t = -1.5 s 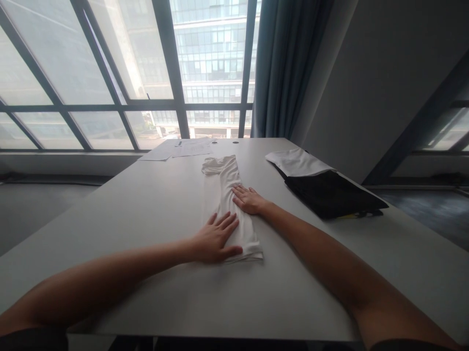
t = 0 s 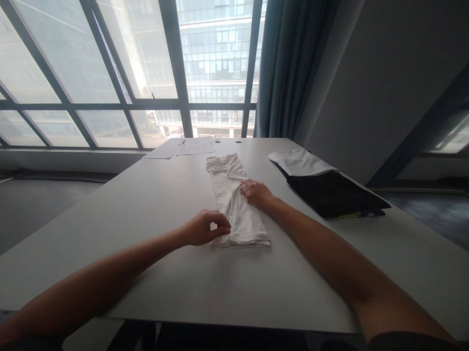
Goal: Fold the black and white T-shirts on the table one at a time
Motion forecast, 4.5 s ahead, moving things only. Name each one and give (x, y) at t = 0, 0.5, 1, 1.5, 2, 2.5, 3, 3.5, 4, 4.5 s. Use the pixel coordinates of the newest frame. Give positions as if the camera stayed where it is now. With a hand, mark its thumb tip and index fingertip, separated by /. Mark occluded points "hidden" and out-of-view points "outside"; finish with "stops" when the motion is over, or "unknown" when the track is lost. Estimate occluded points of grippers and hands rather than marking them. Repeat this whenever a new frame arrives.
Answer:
white T-shirt: (234, 200) (234, 202) (237, 207) (237, 212) (240, 209) (232, 213) (233, 214) (231, 214) (231, 213) (233, 210)
left hand: (230, 231)/(231, 230) (231, 241)/(236, 218) (241, 197)/(239, 187) (238, 203)/(236, 189) (226, 182)/(222, 175) (222, 182)/(221, 173) (217, 178)/(215, 178) (222, 166)/(220, 163) (221, 167)/(219, 163) (218, 158)/(216, 163)
right hand: (241, 188)/(240, 183) (230, 207)/(236, 188) (253, 223)/(244, 191) (231, 209)/(239, 190) (237, 235)/(245, 204) (231, 172)/(236, 170) (231, 167)/(232, 164) (230, 168)/(233, 164) (233, 165)/(234, 164) (231, 170)/(227, 167)

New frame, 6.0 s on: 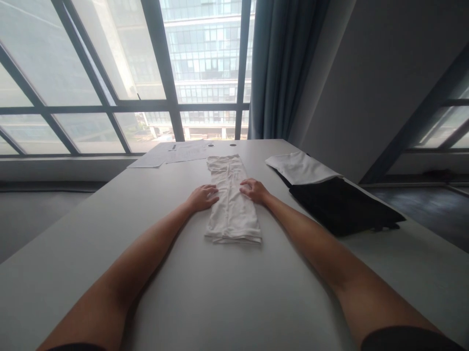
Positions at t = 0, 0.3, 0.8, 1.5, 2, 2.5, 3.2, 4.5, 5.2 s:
white T-shirt: (230, 198) (232, 200) (232, 205) (232, 207) (231, 208) (232, 213) (232, 241) (223, 218) (223, 223)
left hand: (218, 199)/(219, 193) (221, 228)/(225, 217) (222, 242)/(219, 243) (217, 228)/(217, 229) (215, 239)/(220, 234) (215, 243)/(219, 241) (210, 257)/(200, 251) (207, 222)/(206, 211) (206, 253)/(203, 237)
right hand: (241, 190)/(240, 186) (246, 213)/(243, 209) (256, 255)/(246, 233) (253, 251)/(250, 237) (257, 233)/(251, 232) (255, 232)/(261, 233) (270, 265)/(266, 256) (241, 208)/(244, 195) (241, 215)/(240, 207)

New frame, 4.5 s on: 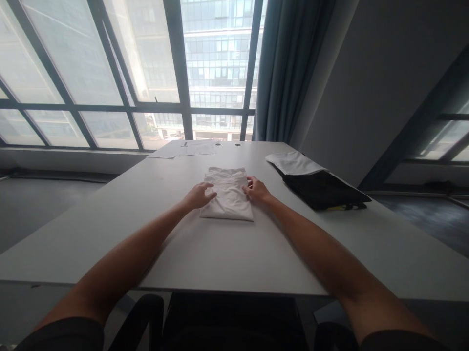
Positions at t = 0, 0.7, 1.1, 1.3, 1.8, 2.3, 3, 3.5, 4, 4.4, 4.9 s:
white T-shirt: (227, 194) (227, 196) (226, 193) (226, 190) (223, 187) (220, 194) (219, 196) (218, 198) (223, 194) (238, 190) (285, 170)
left hand: (216, 194)/(214, 187) (214, 213)/(212, 204) (213, 208)/(211, 207) (215, 201)/(211, 201) (206, 169)/(204, 169) (201, 180)/(197, 175) (222, 197)/(213, 189) (217, 210)/(211, 191) (228, 206)/(214, 190) (225, 202)/(215, 189) (223, 204)/(217, 195)
right hand: (242, 188)/(245, 179) (242, 191)/(242, 187) (245, 219)/(239, 210) (246, 206)/(244, 207) (237, 163)/(236, 161) (229, 175)/(230, 171) (221, 192)/(229, 185) (230, 188)/(236, 188) (234, 194)/(244, 195) (256, 182)/(257, 175) (302, 161)/(310, 154)

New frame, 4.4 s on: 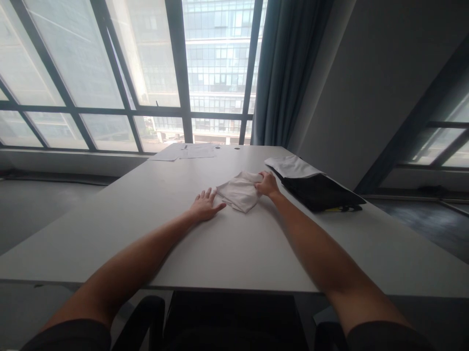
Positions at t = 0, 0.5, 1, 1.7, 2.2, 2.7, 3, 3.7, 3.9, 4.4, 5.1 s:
white T-shirt: (239, 191) (283, 172) (299, 177) (320, 184) (317, 181) (321, 184) stops
left hand: (226, 203)/(216, 190) (224, 205)/(218, 196) (223, 205)/(217, 197) (223, 205)/(217, 196) (223, 205)/(217, 197) (225, 205)/(218, 197) (224, 205)/(217, 194) (222, 196)/(213, 187) stops
right hand: (256, 184)/(257, 177) (300, 163)/(307, 157) unknown

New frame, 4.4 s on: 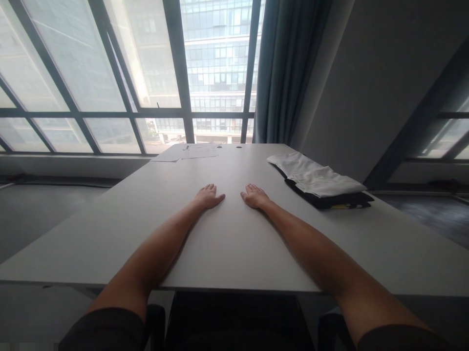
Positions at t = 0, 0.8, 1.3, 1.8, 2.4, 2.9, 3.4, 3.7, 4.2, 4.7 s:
white T-shirt: (326, 181) (326, 181) (310, 171) (237, 189) (238, 184) (222, 183) (163, 189) (157, 210) (160, 212) (161, 211)
left hand: (224, 195)/(216, 187) (221, 195)/(218, 195) (223, 196)/(221, 195) (228, 196)/(227, 191) (194, 167)/(198, 172) (127, 143)/(130, 154) (135, 189)/(136, 197) (110, 209)/(108, 208) (176, 183)/(176, 182) (155, 169)/(151, 167)
right hand: (241, 192)/(246, 186) (287, 182)/(289, 177) (319, 165)/(317, 163) (248, 172)/(251, 176) (274, 161)/(274, 166) (232, 144)/(234, 148) (176, 159)/(177, 152) (179, 190)/(182, 184) (176, 184)/(178, 173) (182, 182)/(193, 172)

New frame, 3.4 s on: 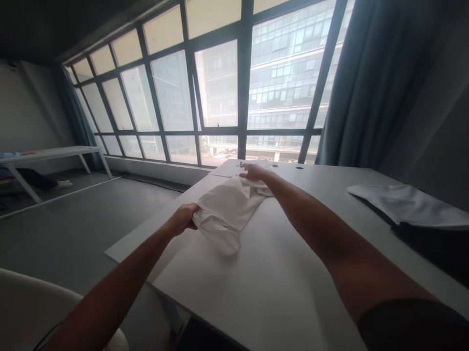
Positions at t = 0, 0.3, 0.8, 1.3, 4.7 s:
white T-shirt: (226, 208) (215, 226) (217, 227) (218, 223) (213, 215)
plain black T-shirt: (440, 252) (440, 252) (440, 252) (440, 252) (258, 207)
left hand: (205, 205)/(204, 213) (182, 219)/(180, 216) (236, 202)/(235, 201) (215, 183)/(211, 181) (243, 212)/(237, 211)
right hand: (239, 178)/(240, 171) (237, 209)/(239, 203) (233, 202)/(235, 190) (239, 202)/(249, 192) (290, 153)/(294, 169)

